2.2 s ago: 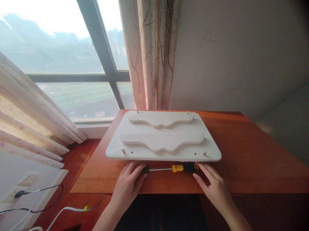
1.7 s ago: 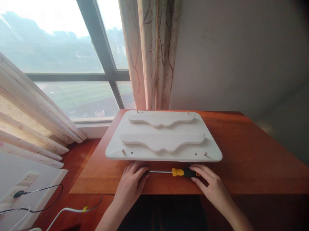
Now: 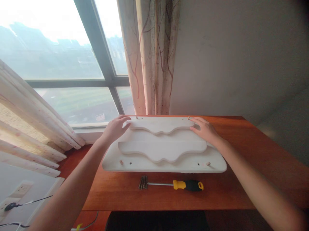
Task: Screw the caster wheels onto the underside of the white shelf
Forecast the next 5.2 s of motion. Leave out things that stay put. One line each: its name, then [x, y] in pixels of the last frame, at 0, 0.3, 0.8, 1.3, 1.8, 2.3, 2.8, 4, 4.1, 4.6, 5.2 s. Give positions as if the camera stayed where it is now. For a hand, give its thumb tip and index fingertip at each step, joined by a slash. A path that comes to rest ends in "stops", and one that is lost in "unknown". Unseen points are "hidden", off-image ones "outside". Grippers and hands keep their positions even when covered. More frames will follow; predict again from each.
white wavy side rail: [161, 126] [161, 127] [162, 129] [160, 123] [162, 112] [162, 111] [162, 112] [162, 116] stops
left hand: [130, 124]/[132, 121] [131, 128]/[132, 126] [131, 130]/[131, 126] [131, 125]/[132, 121] [137, 111]/[135, 111] [137, 111]/[136, 111] [138, 112]/[136, 112] [137, 117]/[136, 115] [136, 117]/[136, 115] [128, 123]/[129, 121] [126, 153]/[126, 143]
right hand: [191, 127]/[189, 122] [190, 129]/[189, 123] [192, 131]/[191, 125] [191, 125]/[189, 122] [189, 109]/[188, 110] [187, 110]/[188, 111] [186, 111]/[187, 111] [190, 116]/[189, 114] [190, 117]/[188, 115] [196, 125]/[194, 121] [203, 153]/[202, 145]

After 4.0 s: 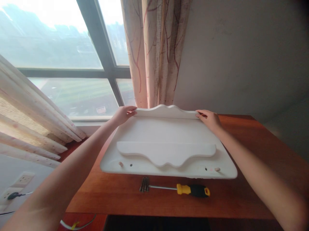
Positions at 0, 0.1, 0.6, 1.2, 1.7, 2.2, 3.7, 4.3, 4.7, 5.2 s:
white wavy side rail: [167, 153] [167, 153] [167, 153] [167, 153] [168, 148] [168, 141] [168, 154] [169, 155] [170, 159] [170, 164]
left hand: [139, 113]/[137, 111] [138, 113]/[137, 110] [129, 120]/[130, 117] [126, 154]/[127, 142] [125, 148]/[126, 140] [125, 140]/[127, 136] [121, 151]/[122, 147] [121, 153]/[122, 149] [118, 161]/[121, 151] [116, 167]/[119, 157]
right hand: [197, 114]/[195, 112] [196, 115]/[195, 112] [204, 125]/[201, 120] [212, 156]/[210, 147] [212, 150]/[209, 141] [212, 145]/[206, 140] [218, 156]/[212, 152] [218, 157]/[213, 153] [224, 164]/[219, 157] [224, 172]/[218, 163]

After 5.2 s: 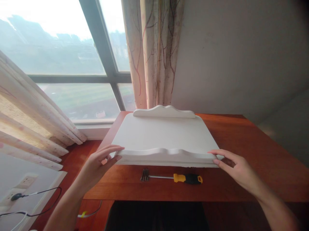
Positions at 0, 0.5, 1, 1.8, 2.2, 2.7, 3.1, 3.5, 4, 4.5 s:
left hand: [120, 157]/[123, 150] [121, 157]/[124, 150] [122, 156]/[124, 150] [120, 157]/[122, 150] [131, 123]/[133, 118] [140, 122]/[141, 112] [141, 126]/[142, 113] [139, 128]/[142, 113] [128, 121]/[126, 121] [127, 129]/[128, 130]
right hand: [213, 160]/[209, 154] [213, 159]/[208, 153] [213, 160]/[208, 153] [215, 161]/[210, 153] [202, 125]/[198, 120] [195, 119]/[189, 113] [196, 120]/[190, 113] [195, 121]/[189, 112] [206, 130]/[207, 125] [206, 133]/[201, 129]

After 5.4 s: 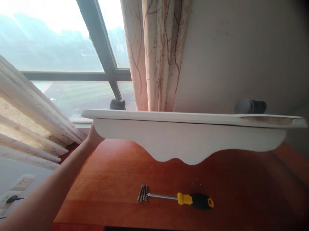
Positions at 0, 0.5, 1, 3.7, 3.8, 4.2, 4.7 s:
white shelf board with casters: hidden hidden [173, 137] [172, 143] stops

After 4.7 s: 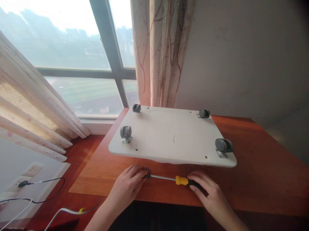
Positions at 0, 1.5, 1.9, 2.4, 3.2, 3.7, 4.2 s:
yellow and black screwdriver: [183, 181] [198, 183] [208, 189] [210, 189] [220, 190] [254, 126] [245, 133]
dark metal screw: [150, 173] hidden [165, 178] [166, 178] [174, 183] [209, 152] [211, 157]
left hand: [144, 176]/[149, 175] [157, 174]/[161, 173] [164, 177]/[165, 178] [164, 179]/[165, 180] [173, 183]/[173, 183] [208, 152]/[208, 152] [210, 155]/[211, 155]
right hand: [193, 185]/[187, 179] [209, 187]/[204, 181] [224, 190]/[218, 181] [225, 190]/[221, 185] [235, 197]/[229, 179] [247, 109]/[239, 90] [235, 122]/[229, 111]

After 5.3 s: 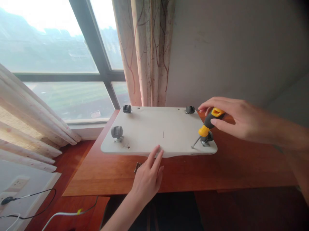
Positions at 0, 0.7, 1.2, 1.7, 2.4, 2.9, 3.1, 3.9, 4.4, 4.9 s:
yellow and black screwdriver: [206, 128] [206, 129] [205, 130] [207, 131] [208, 130] [208, 131] [207, 129] [213, 132] [204, 151] [203, 153]
left hand: [160, 167]/[163, 152] [158, 168]/[162, 151] [145, 166]/[148, 150] [145, 167]/[148, 151] [146, 167]/[148, 151] [146, 167]/[149, 151] [146, 167]/[149, 151] [140, 170]/[144, 158] [133, 172]/[138, 168] [131, 171]/[137, 166]
right hand: [209, 119]/[199, 112] [208, 121]/[198, 110] [208, 124]/[198, 112] [213, 125]/[202, 112] [210, 122]/[205, 109] [210, 124]/[203, 107] [207, 122]/[202, 107] [219, 122]/[218, 106] [209, 143]/[206, 131] [207, 146]/[203, 133]

